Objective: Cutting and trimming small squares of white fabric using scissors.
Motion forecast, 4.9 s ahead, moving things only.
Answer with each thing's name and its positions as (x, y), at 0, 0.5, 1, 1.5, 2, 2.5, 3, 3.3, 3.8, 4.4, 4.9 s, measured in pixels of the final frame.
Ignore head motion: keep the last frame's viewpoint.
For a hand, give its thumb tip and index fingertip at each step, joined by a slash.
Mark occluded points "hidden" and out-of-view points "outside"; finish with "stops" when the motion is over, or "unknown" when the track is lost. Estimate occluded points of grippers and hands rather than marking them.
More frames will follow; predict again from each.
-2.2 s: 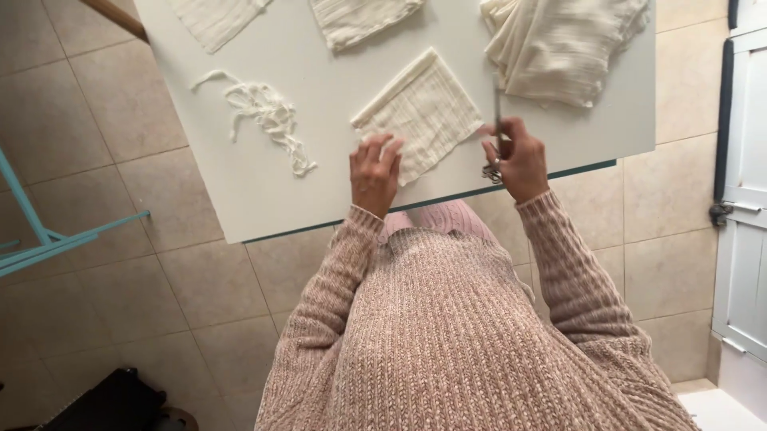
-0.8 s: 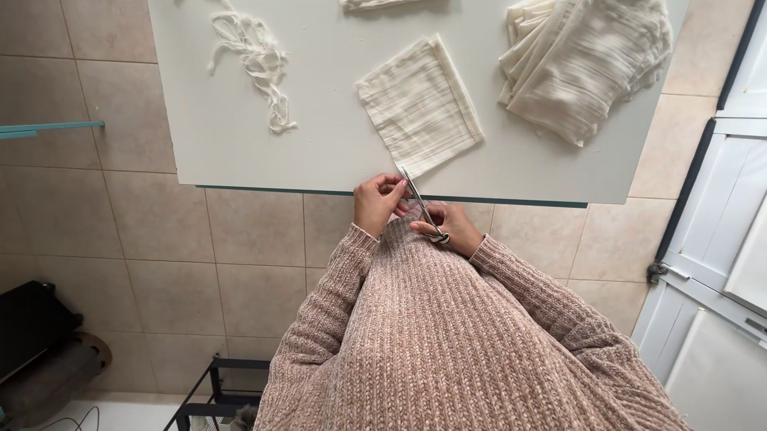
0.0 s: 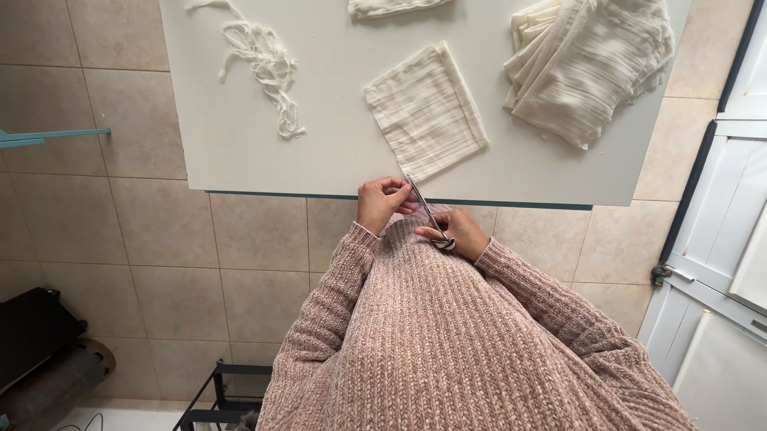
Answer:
metal scissors: (431, 217) (431, 212) (431, 207) (428, 199) (424, 191) (423, 186) (421, 179) (422, 175) (418, 164) (414, 160) (412, 154)
right hand: (416, 234)/(431, 241) (414, 229)/(431, 239) (416, 223)/(432, 233) (412, 217)/(428, 227) (410, 207)/(424, 218) (409, 203)/(425, 216) (407, 195)/(422, 208) (407, 192)/(424, 205) (402, 183)/(419, 196) (400, 177)/(415, 191) (398, 168)/(411, 181)

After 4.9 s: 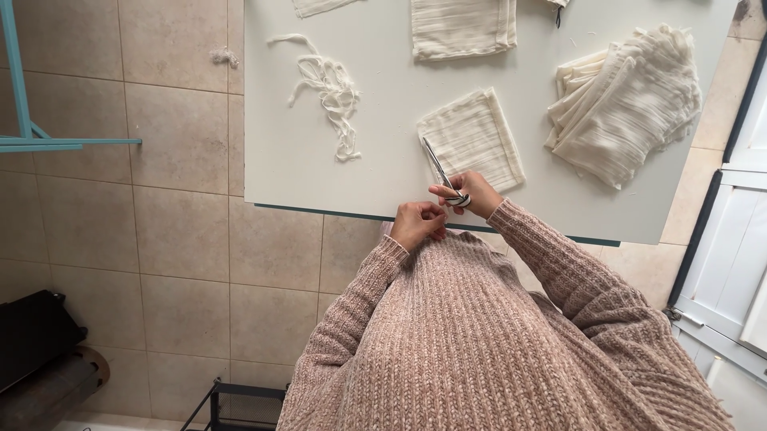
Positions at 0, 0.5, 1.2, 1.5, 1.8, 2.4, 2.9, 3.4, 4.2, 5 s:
metal scissors: (446, 180) (442, 173) (440, 161) (439, 158) (474, 160) (500, 194) (521, 161) (535, 185) (473, 224) (454, 219)
white hemmed fabric square: (470, 146) (471, 147) (471, 149) (471, 148) (471, 149) (470, 155) (471, 174) (489, 134) (475, 134) (475, 134)
thin white fabric strip: (434, 177) (434, 176) (435, 175) (434, 173) (389, 158) (321, 146) stops
left hand: (445, 219)/(444, 218) (444, 220)/(444, 219) (445, 222)/(446, 221) (445, 221)/(446, 219) (366, 162)/(369, 164) (448, 167)/(460, 150) (456, 145)/(473, 114) (448, 169)/(455, 167) (416, 183)/(412, 162) (427, 184)/(428, 185)
right hand: (432, 192)/(442, 204) (429, 183)/(438, 197) (425, 173)/(436, 186) (424, 170)/(437, 182) (452, 173)/(460, 165) (502, 196)/(503, 185) (521, 163)/(527, 152) (529, 168)/(534, 167) (461, 236)/(462, 239) (442, 232)/(448, 235)

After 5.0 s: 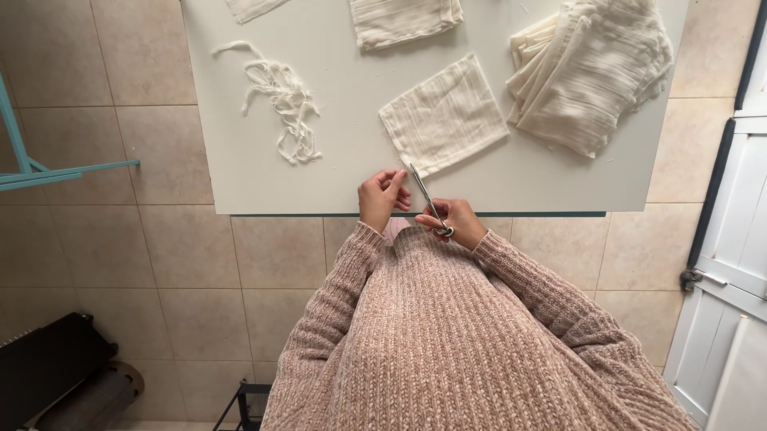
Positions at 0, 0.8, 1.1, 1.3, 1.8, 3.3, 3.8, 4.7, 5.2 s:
metal scissors: (431, 205) (432, 205) (432, 208) (430, 202) (427, 198) (412, 172) (408, 163) (489, 131) (523, 165)
thin white fabric strip: hidden hidden hidden hidden hidden (398, 161) (395, 156) (299, 129) hidden
left hand: (401, 172)/(403, 173) (405, 174)/(406, 176) (406, 177)/(407, 178) (405, 178)/(407, 178) (405, 179)/(407, 177) (407, 183)/(408, 183) (405, 188)/(409, 186) (306, 146)/(306, 145) (442, 108)/(416, 70)
right hand: (420, 219)/(427, 221) (418, 221)/(430, 231) (421, 225)/(432, 234) (418, 219)/(429, 228) (413, 212)/(426, 224) (399, 187)/(415, 200) (399, 181)/(412, 192) (465, 137)/(476, 133) (519, 192)/(525, 160)

